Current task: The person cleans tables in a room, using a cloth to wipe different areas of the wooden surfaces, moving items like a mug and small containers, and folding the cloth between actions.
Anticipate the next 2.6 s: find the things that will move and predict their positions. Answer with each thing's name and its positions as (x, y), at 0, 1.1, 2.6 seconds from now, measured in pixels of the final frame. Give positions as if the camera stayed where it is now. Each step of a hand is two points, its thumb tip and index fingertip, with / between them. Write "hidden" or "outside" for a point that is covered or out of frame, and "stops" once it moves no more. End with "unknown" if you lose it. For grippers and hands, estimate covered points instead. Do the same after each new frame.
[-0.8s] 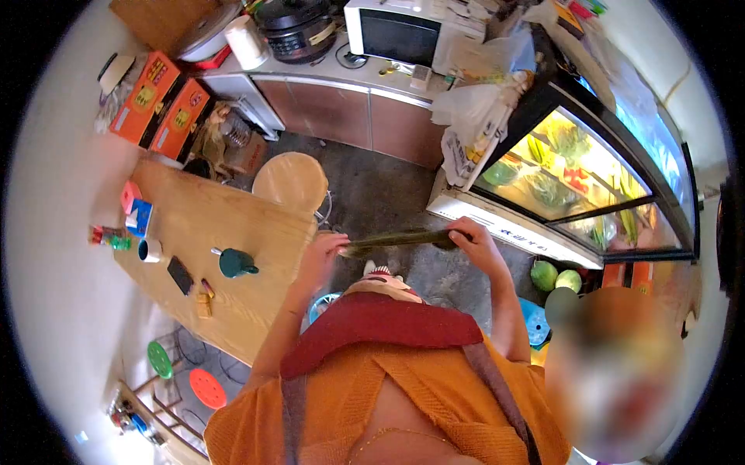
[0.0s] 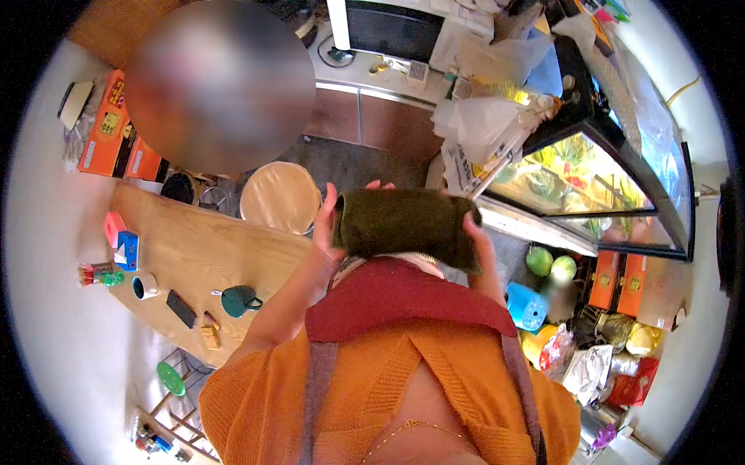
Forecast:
dark green cloth: (405, 224) (530, 321) (537, 348)
left hand: (329, 178)/(380, 179) (554, 326)/(536, 321) (546, 357)/(535, 351)
right hand: (466, 207)/(446, 195) (548, 327)/(544, 310) (527, 350)/(527, 345)

